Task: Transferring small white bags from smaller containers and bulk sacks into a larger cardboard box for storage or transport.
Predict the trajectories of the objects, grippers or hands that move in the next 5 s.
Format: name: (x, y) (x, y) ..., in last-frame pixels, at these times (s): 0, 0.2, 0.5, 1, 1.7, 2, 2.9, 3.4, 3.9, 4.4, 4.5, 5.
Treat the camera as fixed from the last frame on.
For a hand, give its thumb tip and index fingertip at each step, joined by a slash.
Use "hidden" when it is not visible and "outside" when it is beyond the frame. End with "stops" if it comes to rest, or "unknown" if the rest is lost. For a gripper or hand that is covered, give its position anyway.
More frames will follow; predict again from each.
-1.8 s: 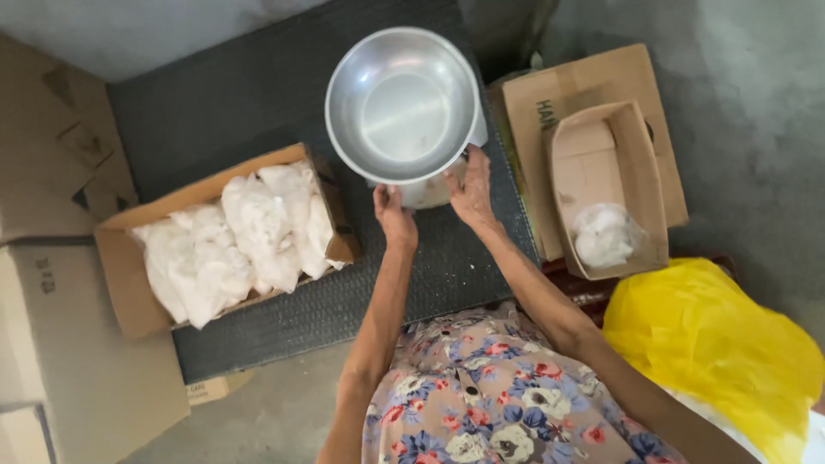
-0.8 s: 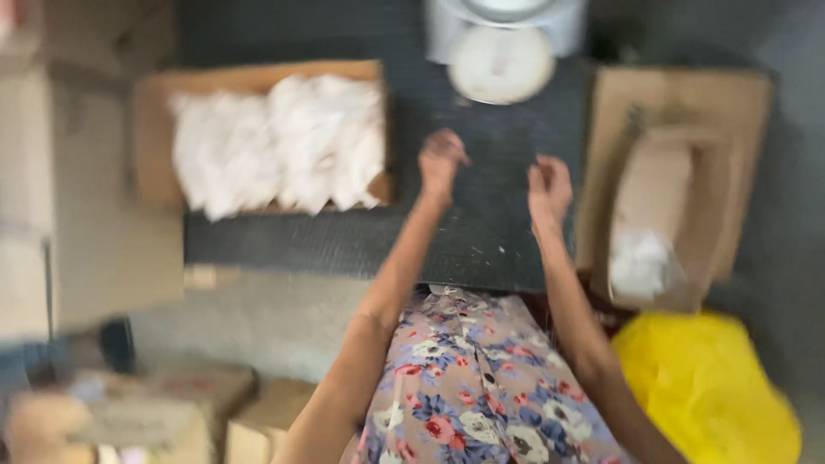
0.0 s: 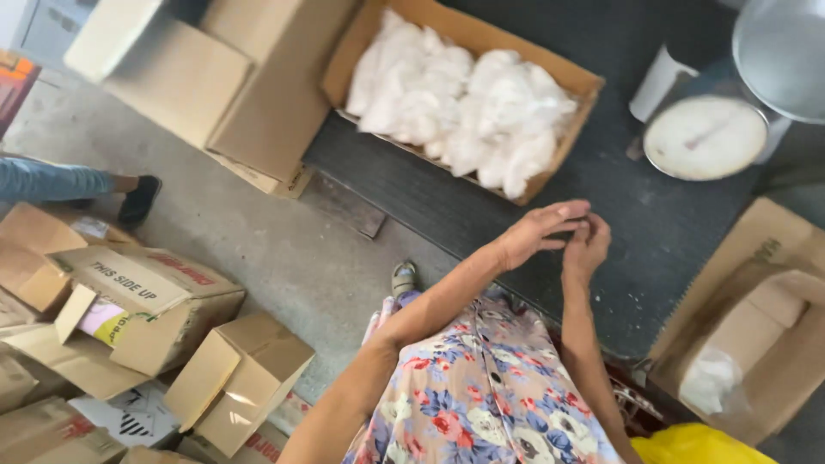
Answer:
shallow cardboard tray: (462, 101) (462, 101) (462, 101) (461, 73) (480, 113) (493, 139) (533, 112) (591, 118) stops
large cardboard box: (219, 64) (219, 64) (219, 64) (219, 64) (219, 64) (219, 64) (219, 64) (219, 64) (268, 83) (360, 150) (364, 151) (425, 200)
left hand: (561, 205)/(576, 196) (523, 186)/(531, 182) (415, 150)/(416, 139) (358, 89)/(346, 84) (362, 122)/(359, 121) (372, 133)/(367, 131) (400, 127)/(389, 112) (302, 123)/(298, 103) (113, 127)/(104, 120) (250, 201)/(283, 189) (263, 207)/(288, 184) (337, 287)/(301, 226)
right hand: (584, 217)/(588, 211) (565, 208)/(575, 201) (554, 161)/(578, 157) (538, 152)/(559, 149) (567, 202)/(576, 200) (581, 243)/(590, 236) (614, 209)/(631, 199) (492, 221)/(496, 204) (338, 249)/(351, 215) (507, 208)/(501, 198) (509, 215)/(504, 205) (601, 337)/(599, 308)

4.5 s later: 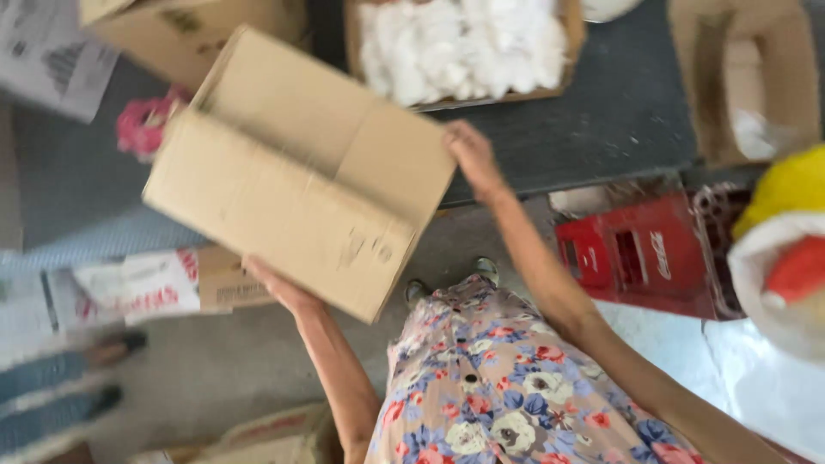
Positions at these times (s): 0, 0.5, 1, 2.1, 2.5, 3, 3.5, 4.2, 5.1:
large cardboard box: (307, 170) (382, 155) (628, 126) (797, 67) (785, 50) (671, 41) (648, 46) (630, 106) (640, 115)
left hand: (252, 259)/(262, 234) (352, 248)/(293, 232) (542, 177)/(476, 116) (767, 99)/(735, 40) (724, 74)/(692, 37) (505, 38)/(507, 25) (604, 58)/(607, 15) (613, 150)/(637, 114) (603, 195)/(609, 177)
right hand: (448, 137)/(440, 135) (573, 162)/(557, 146) outside outside outside (592, 110)/(597, 74) (630, 42)/(632, 26) (628, 204)/(685, 194) (658, 136)/(712, 109)

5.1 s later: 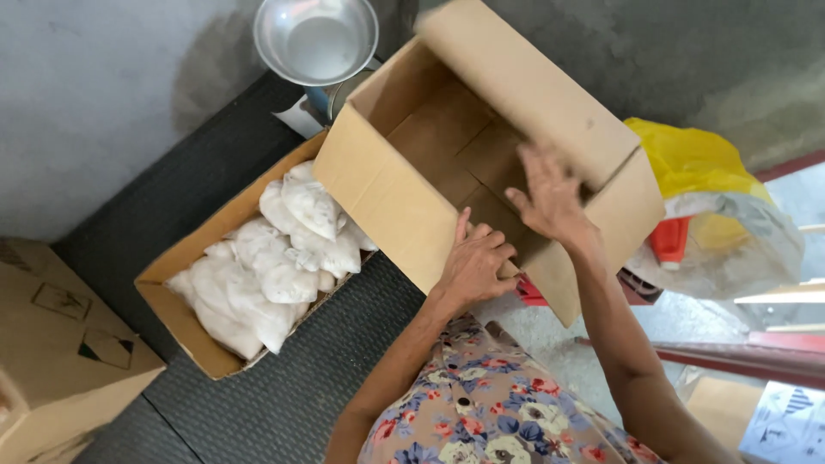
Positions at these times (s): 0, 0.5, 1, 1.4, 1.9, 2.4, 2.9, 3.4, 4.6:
large cardboard box: (483, 161) (478, 161) (518, 130) (521, 147) (528, 157) (528, 157) (528, 157) (557, 132) (559, 146)
small white bag: hidden hidden (271, 304) (271, 304) (271, 304) (288, 294) (314, 267) (491, 100) hidden
left hand: (515, 279)/(507, 258) (525, 285)/(511, 262) (528, 296)/(510, 273) (521, 289)/(514, 245) (340, 312)/(305, 289) (343, 317)/(310, 292) (374, 285)/(323, 265) (528, 174)/(478, 134) (341, 284)/(306, 280)
right hand: (511, 192)/(528, 145) (568, 105)/(593, 98) (620, 91)/(644, 78) (499, 177)/(500, 145) (349, 281)/(330, 257) (347, 282)/(345, 268) (368, 263)/(368, 250) (516, 85)/(520, 74) (366, 245)/(347, 229)

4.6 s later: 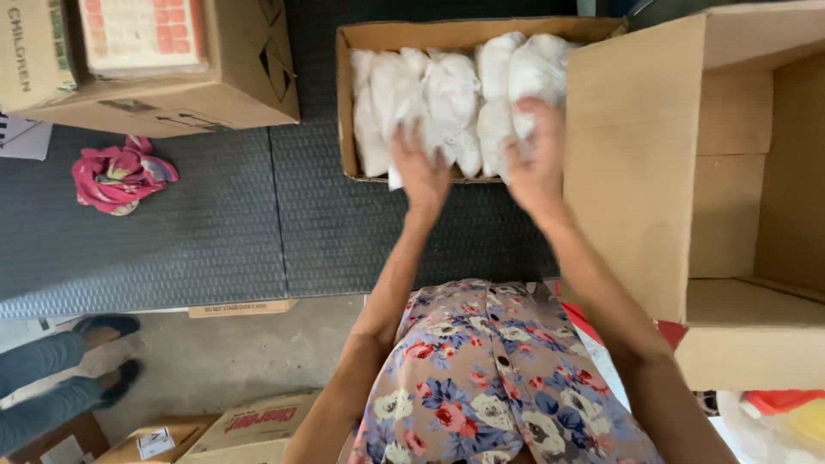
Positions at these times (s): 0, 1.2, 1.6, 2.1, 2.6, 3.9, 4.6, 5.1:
large cardboard box: (715, 193) (715, 193) (715, 193) (715, 193) (715, 193) (779, 224) (743, 214) (743, 214)
small white bag: (405, 142) (417, 143) (405, 148) (380, 149) (495, 166) (735, 118) stops
small white bag: (451, 93) (451, 93) (451, 93) (451, 93) (451, 93) (451, 93) (451, 93) (497, 98)
left hand: (440, 149)/(418, 118) (411, 156)/(392, 135) (397, 160)/(385, 140) (380, 161)/(369, 135) (487, 166)/(512, 144) (733, 248)/(772, 203) (489, 143)/(490, 114) (501, 117)/(496, 107)
right hand: (512, 140)/(518, 109) (458, 168)/(451, 153) (445, 162)/(440, 137) (410, 167)/(413, 154) (553, 159)/(555, 144) outside (612, 133)/(631, 105) (546, 136)/(558, 109)

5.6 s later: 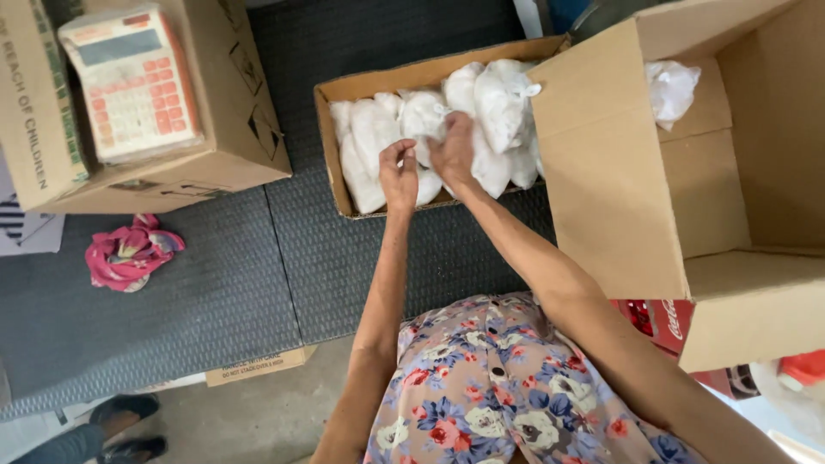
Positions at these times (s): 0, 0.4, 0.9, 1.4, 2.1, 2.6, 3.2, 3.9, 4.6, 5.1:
small white bag: (635, 92) (635, 92) (635, 92) (635, 92) (635, 92) (635, 92) (635, 92) (591, 118) (608, 127) (668, 101)
small white bag: (670, 90) (670, 90) (670, 90) (717, 74) (786, 50) (751, 63) (732, 80) stops
small white bag: (423, 121) (413, 127) (435, 160) (745, 96) (713, 65) (709, 74) (666, 109) (706, 102) stops
left hand: (411, 151)/(409, 143) (401, 161)/(398, 151) (407, 148)/(431, 133) (726, 86)/(720, 56) (692, 63)/(712, 39) (694, 51)/(697, 48) (676, 115)/(658, 105) (679, 70)/(667, 74) (685, 87)/(685, 70) (476, 103)/(486, 76)
right hand: (428, 140)/(449, 113) (417, 135)/(427, 123) (448, 143)/(457, 128) (795, 90)/(820, 78) (714, 82)/(752, 45) (715, 62)/(719, 53) (694, 100)/(705, 105) (578, 113)/(597, 90) (619, 100)/(621, 98) (700, 18)/outside

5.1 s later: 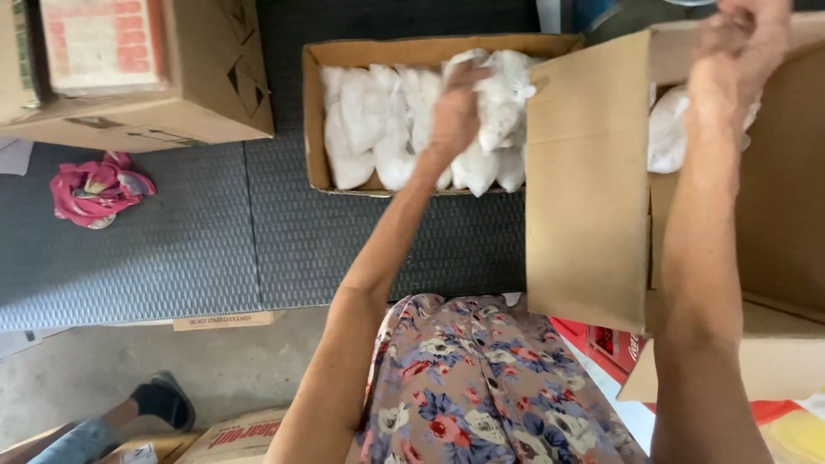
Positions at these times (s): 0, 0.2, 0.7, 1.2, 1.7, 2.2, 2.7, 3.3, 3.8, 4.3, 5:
small white bag: (362, 111) (362, 111) (382, 120) (444, 84) (502, 137) (460, 146) (618, 116) (699, 206) (729, 203) (729, 203) hidden
small white bag: (396, 165) (396, 165) (396, 165) (426, 169) (411, 167) (414, 168) (396, 170) (567, 111) (761, 182) (741, 202) hidden
left hand: (472, 97)/(488, 69) (393, 127)/(391, 91) (375, 156)/(361, 122) (417, 159)/(417, 137) (396, 177)/(403, 164) (422, 152)/(394, 155) (402, 145)/(395, 153) (573, 50)/(576, 77) outside outside (501, 153)/(515, 135)
right hand: (718, 49)/(728, 16) (547, 54)/(537, 32) (392, 116)/(406, 109) (458, 76)/(460, 70) (514, 134)/(516, 124) (473, 155)/(474, 141) (658, 144)/(672, 124) (731, 194)/(738, 179) (760, 228)/(817, 161) (769, 198)/(773, 199) (758, 150)/(766, 121)

